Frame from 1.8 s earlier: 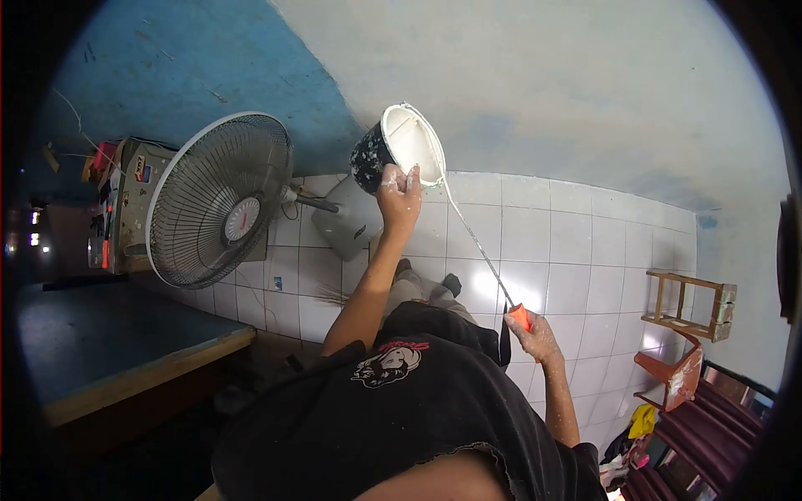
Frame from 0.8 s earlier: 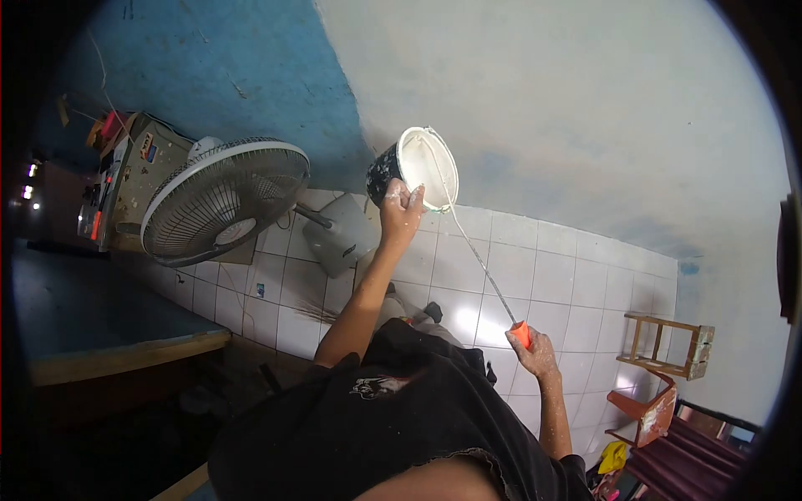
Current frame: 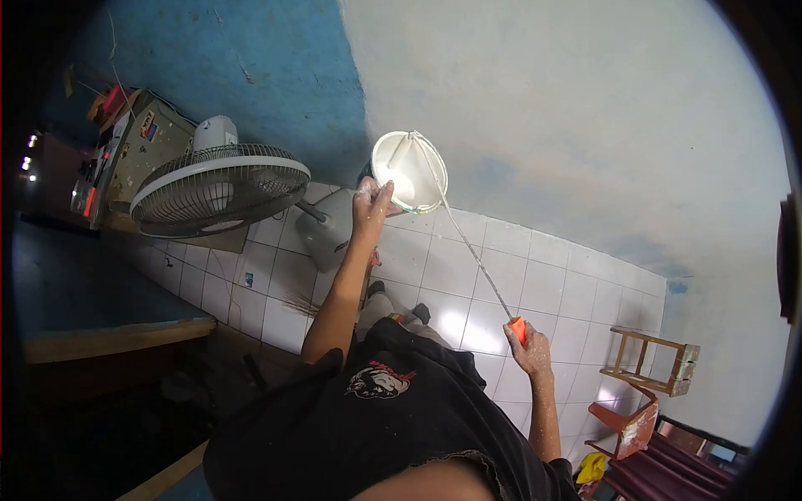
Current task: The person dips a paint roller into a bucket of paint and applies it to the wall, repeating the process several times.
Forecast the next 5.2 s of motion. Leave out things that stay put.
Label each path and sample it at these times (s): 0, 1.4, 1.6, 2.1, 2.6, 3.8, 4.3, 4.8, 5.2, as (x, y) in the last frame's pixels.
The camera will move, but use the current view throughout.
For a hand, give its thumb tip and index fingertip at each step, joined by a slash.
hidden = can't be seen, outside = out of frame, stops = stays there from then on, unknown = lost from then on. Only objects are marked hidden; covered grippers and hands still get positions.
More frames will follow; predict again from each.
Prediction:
small black paint bucket with white inside: (407, 173) (394, 169) (390, 163) (390, 163) (364, 150) (393, 155) (396, 175) (367, 231) (348, 258)
long paint roller with orange handle: (469, 245) (481, 244) (479, 254) (478, 243) (428, 214) (464, 212) (470, 227) (439, 234) (401, 222)
left hand: (391, 184)/(384, 193) (373, 182)/(368, 191) (369, 177)/(365, 184) (367, 178)/(363, 184) (337, 165)/(335, 168) (364, 165)/(364, 165) (372, 181)/(368, 186) (351, 237)/(349, 239) (329, 266)/(325, 268)
right hand: (507, 329)/(519, 331) (520, 333)/(533, 332) (517, 354)/(528, 353) (515, 344)/(524, 341) (503, 301)/(525, 303) (528, 299)/(550, 300) (532, 306)/(544, 305) (459, 265)/(467, 282) (394, 239)/(395, 251)

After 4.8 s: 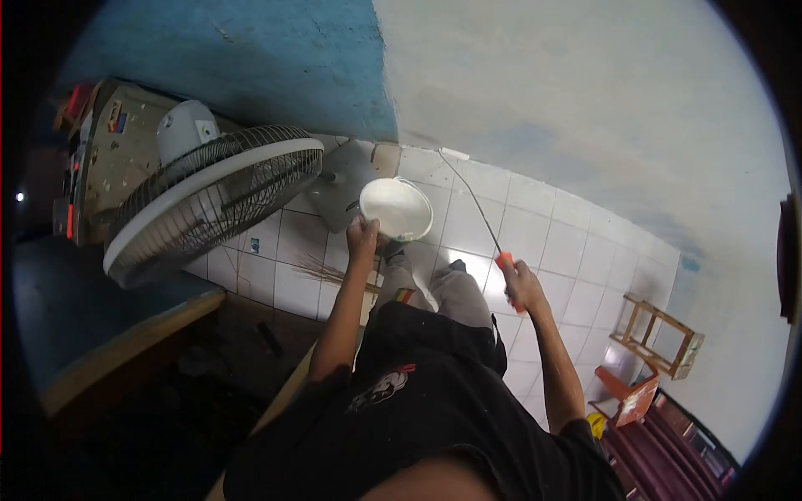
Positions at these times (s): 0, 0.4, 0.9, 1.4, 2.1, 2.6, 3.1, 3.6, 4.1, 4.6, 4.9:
small black paint bucket with white inside: (396, 210) (372, 239) (358, 243) (355, 246) (359, 244) (361, 241) (362, 239) (355, 237) (352, 238) (354, 240) (351, 255)
long paint roller with orange handle: (484, 218) (427, 184) (406, 170) (408, 170) (413, 165) (419, 164) (422, 161) (422, 152) (424, 152) (430, 159) (429, 167)
left hand: (377, 220)/(374, 221) (351, 251)/(347, 253) (336, 258)/(332, 258) (334, 264)/(329, 262) (335, 258)/(330, 260) (338, 258)/(333, 256) (339, 254)/(335, 253) (329, 254)/(326, 253) (327, 252)/(324, 252) (328, 255)/(325, 252) (328, 269)/(326, 266)
right hand: (507, 260)/(511, 275) (420, 206)/(421, 218) (400, 179)/(394, 192) (399, 182)/(396, 193) (405, 179)/(404, 190) (409, 173)/(410, 184) (414, 173)/(414, 184) (416, 163)/(415, 174) (420, 170)/(419, 183) (425, 174)/(423, 186) (420, 187)/(420, 199)

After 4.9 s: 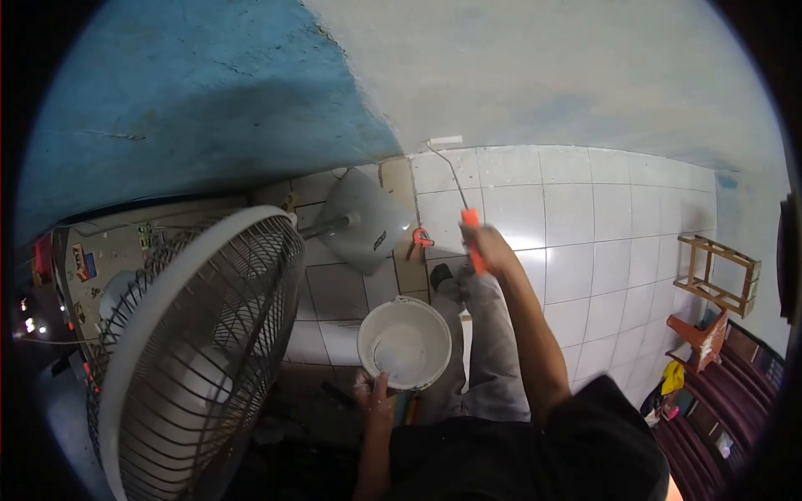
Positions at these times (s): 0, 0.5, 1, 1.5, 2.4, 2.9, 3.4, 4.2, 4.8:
small black paint bucket with white inside: (405, 344) (408, 328) (411, 329) (407, 334) (417, 331) (423, 332) (426, 330) (437, 321) (441, 333)
long paint roller with orange handle: (464, 199) (461, 187) (463, 190) (474, 195) (521, 206) (524, 202) (527, 207) (494, 194) (507, 196)
left hand: (385, 373)/(379, 368) (385, 360)/(380, 355) (389, 362)/(383, 353) (382, 366)/(375, 358) (396, 361)/(390, 355) (400, 363)/(394, 355) (403, 360)/(398, 354) (415, 352)/(407, 342) (420, 364)/(414, 360)
right hand: (462, 229)/(466, 244) (459, 205)/(461, 219) (462, 207)/(464, 221) (477, 217)/(477, 235) (538, 275)/(533, 290) (543, 271)/(542, 284) (542, 266)/(542, 281) (496, 216)/(500, 225) (508, 220)/(509, 233)

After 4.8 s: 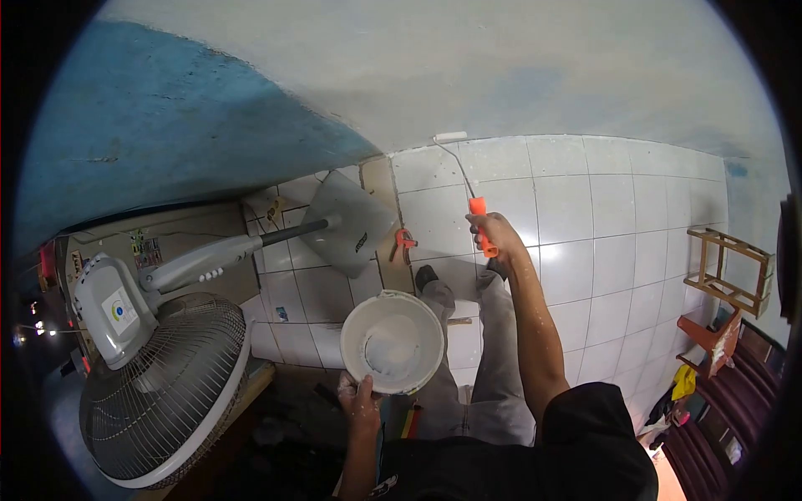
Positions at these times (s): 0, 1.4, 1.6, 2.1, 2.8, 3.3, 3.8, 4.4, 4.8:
small black paint bucket with white inside: (392, 343) (405, 348) (411, 341) (400, 338) (407, 321) (404, 324) (412, 316) stops
long paint roller with orange handle: (469, 188) (522, 194) (539, 212) (485, 183) (510, 185) (511, 186) (544, 197) (548, 195) (554, 196)
left hand: (368, 376)/(363, 371) (381, 383)/(373, 377) (385, 381)/(379, 373) (380, 369)/(373, 365) (379, 353)/(372, 346) (378, 357)/(371, 348) (379, 351)/(372, 341) stops
right hand: (470, 216)/(474, 231) (533, 277)/(533, 283) (551, 306)/(547, 311) (484, 219)/(495, 229) (518, 245)/(526, 259) (515, 244)/(522, 254) (549, 298)/(555, 313) (553, 299)/(558, 309) (558, 286)/(562, 296)

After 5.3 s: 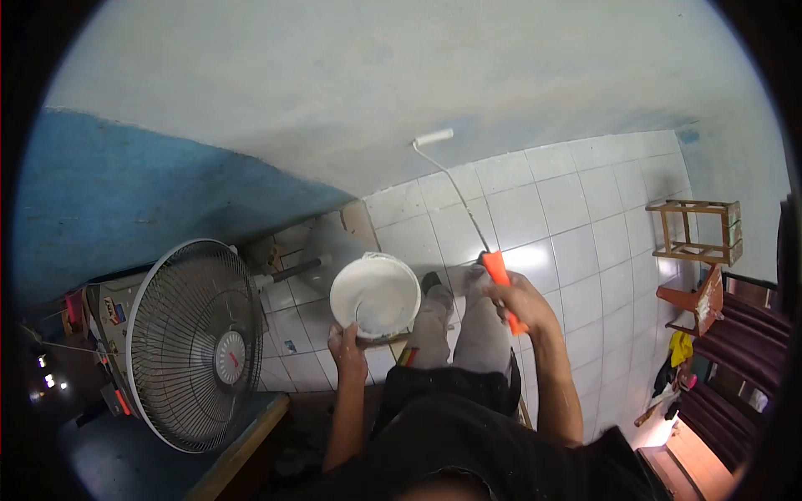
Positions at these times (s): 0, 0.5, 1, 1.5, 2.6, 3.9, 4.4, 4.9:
small black paint bucket with white inside: (375, 297) (377, 295) (385, 302) (400, 303) (399, 302) (401, 307) (414, 293) (409, 287)
long paint roller with orange handle: (472, 219) (481, 220) (454, 204) (464, 202) (525, 226) (477, 202) (508, 197) (522, 197)
left hand: (354, 324)/(349, 315) (354, 319)/(350, 312) (368, 329)/(364, 325) (385, 329)/(380, 327) (377, 330)/(372, 324) (386, 331)/(378, 327) (398, 321)/(390, 316) (393, 315)/(386, 309)
right hand: (488, 291)/(494, 296) (499, 297)/(508, 304) (459, 235)/(465, 240) (472, 234)/(477, 239) (541, 300)/(553, 304) (487, 234)/(492, 241) (525, 248)/(530, 252) (541, 260)/(548, 264)

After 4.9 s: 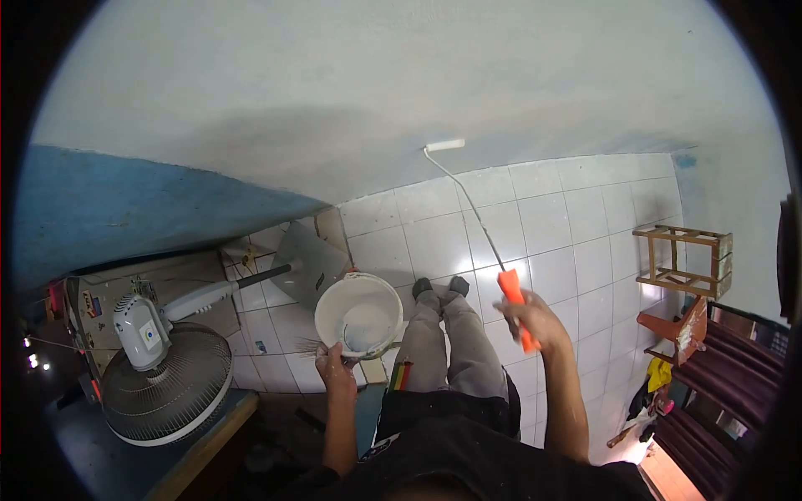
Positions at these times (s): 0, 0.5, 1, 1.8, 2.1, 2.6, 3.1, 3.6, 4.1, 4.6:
small black paint bucket with white inside: (358, 316) (362, 294) (375, 304) (374, 314) (378, 317) (385, 306) (380, 314) (392, 304) (404, 308) (399, 306)
long paint roller with orange handle: (485, 232) (502, 245) (477, 225) (467, 216) (494, 224) (505, 224) (486, 217) (506, 211) (493, 209) (468, 207)
left hand: (339, 343)/(334, 336) (339, 322)/(336, 312) (355, 331)/(348, 322) (362, 339)/(354, 331) (363, 343)/(357, 336) (366, 331)/(362, 323) (365, 339)/(358, 332) (373, 336)/(366, 326) (388, 338)/(379, 328) (385, 334)/(376, 327)
right hand: (499, 305)/(507, 309) (518, 346)/(522, 348) (492, 292)/(495, 295) (478, 254)/(481, 259) (508, 286)/(514, 293) (524, 294)/(530, 304) (497, 266)/(500, 271) (514, 258)/(520, 265) (503, 248)/(508, 251) (476, 238)/(479, 242)

